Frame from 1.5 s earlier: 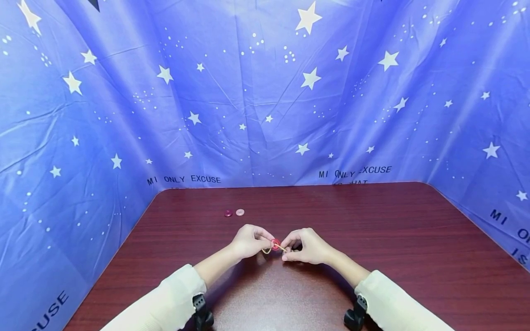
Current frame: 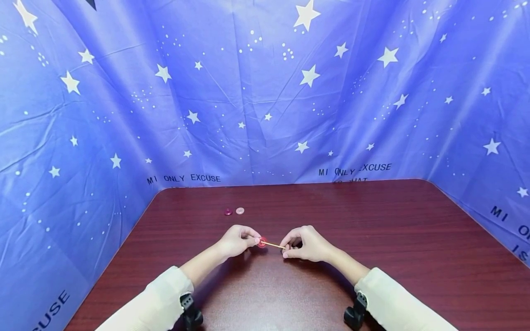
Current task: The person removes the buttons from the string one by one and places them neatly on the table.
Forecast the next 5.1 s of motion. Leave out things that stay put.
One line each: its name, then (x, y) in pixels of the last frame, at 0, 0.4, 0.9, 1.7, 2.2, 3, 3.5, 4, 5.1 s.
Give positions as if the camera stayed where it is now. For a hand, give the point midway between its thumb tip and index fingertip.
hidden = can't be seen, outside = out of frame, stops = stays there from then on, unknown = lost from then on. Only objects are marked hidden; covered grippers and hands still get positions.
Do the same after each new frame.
red button: (262, 243) (254, 241) (249, 242) (243, 236) (238, 234) (230, 228) (224, 225) (239, 215) (252, 209)
yellow string: (270, 245) (266, 243) (264, 243) (262, 242) (260, 240) (259, 238) (265, 248) stops
left hand: (263, 242) (255, 241) (250, 242) (243, 235) (239, 233) (230, 227) (224, 225) (239, 214) (253, 210)

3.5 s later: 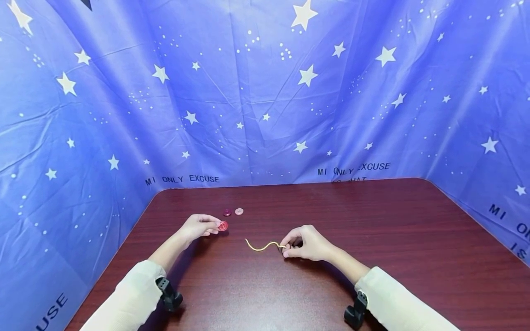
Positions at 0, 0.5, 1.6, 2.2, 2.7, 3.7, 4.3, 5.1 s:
red button: (223, 226) (238, 216) (251, 210) stops
pale pink button: hidden hidden hidden hidden hidden hidden (285, 246) (275, 241)
yellow string: (264, 248) (264, 248) (265, 248) (264, 248) (265, 248) (274, 247) (275, 253) (277, 243)
left hand: (223, 225) (238, 215) (252, 210) (245, 208) (238, 208) (280, 247) (287, 252) (280, 244)

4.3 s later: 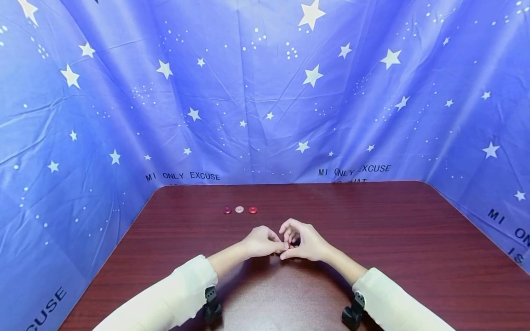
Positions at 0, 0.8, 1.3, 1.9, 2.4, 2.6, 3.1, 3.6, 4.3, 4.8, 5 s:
pale pink button: (287, 246) (276, 241) (272, 234) (270, 234) (268, 233) (267, 231) (266, 234) (264, 236) (257, 236) (252, 234) (249, 235)
yellow string: (276, 252) (278, 242) (276, 237) (275, 237) (274, 238) (273, 236) (272, 237) (271, 239) (269, 239) (265, 239) (264, 240)
left hand: (288, 251) (281, 244) (278, 237) (275, 234) (272, 233) (272, 230) (272, 232) (268, 234) (262, 235) (256, 234) (253, 234)

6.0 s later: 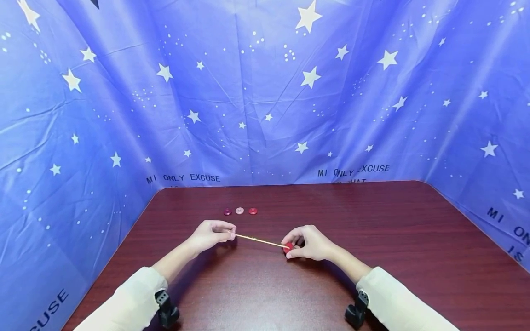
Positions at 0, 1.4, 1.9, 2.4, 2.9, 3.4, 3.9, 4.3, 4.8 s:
pale pink button: (234, 234) (250, 211) (261, 209) stops
left hand: (237, 233) (256, 212) (267, 210) (271, 211) (261, 205) (262, 219) (268, 226) (265, 227) (264, 227)

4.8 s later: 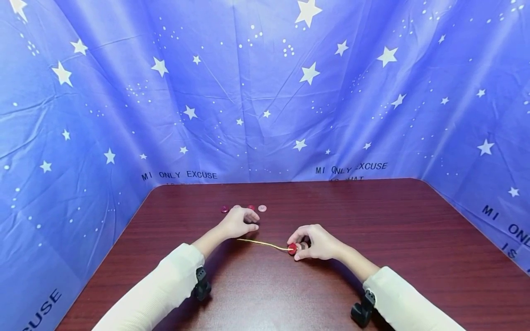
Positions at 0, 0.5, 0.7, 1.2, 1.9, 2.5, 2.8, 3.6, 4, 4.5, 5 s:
red button: (292, 249) (293, 246) (291, 245) (288, 243) (288, 240) (280, 238) (278, 236) (272, 236) (269, 235) (265, 235) (261, 234)
yellow string: (265, 243) (268, 244) (270, 244) (280, 245) (275, 251) (278, 245) (284, 240) (280, 242) (279, 242) (276, 241) (274, 240)
left hand: (261, 225) (266, 229) (271, 234) (286, 247) (291, 246) (285, 243) (283, 241) (277, 241) (275, 240) (271, 240) (267, 238)
right hand: (295, 253) (295, 248) (293, 247) (290, 245) (289, 243) (291, 243) (290, 247) (294, 250) stops

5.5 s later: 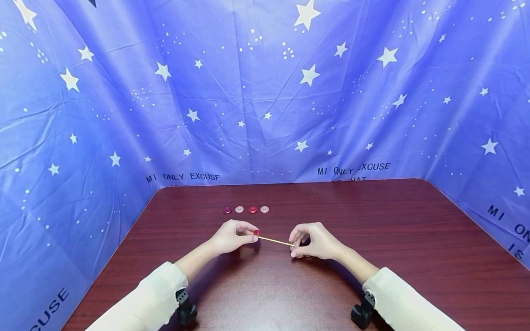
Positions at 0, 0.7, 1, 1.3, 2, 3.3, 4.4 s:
red button: (256, 234) (247, 233) (245, 235) (244, 236) (232, 233) (269, 208) (275, 208)
left hand: (261, 237) (251, 237) (249, 240) (248, 240) (237, 237) (274, 210) (279, 208)

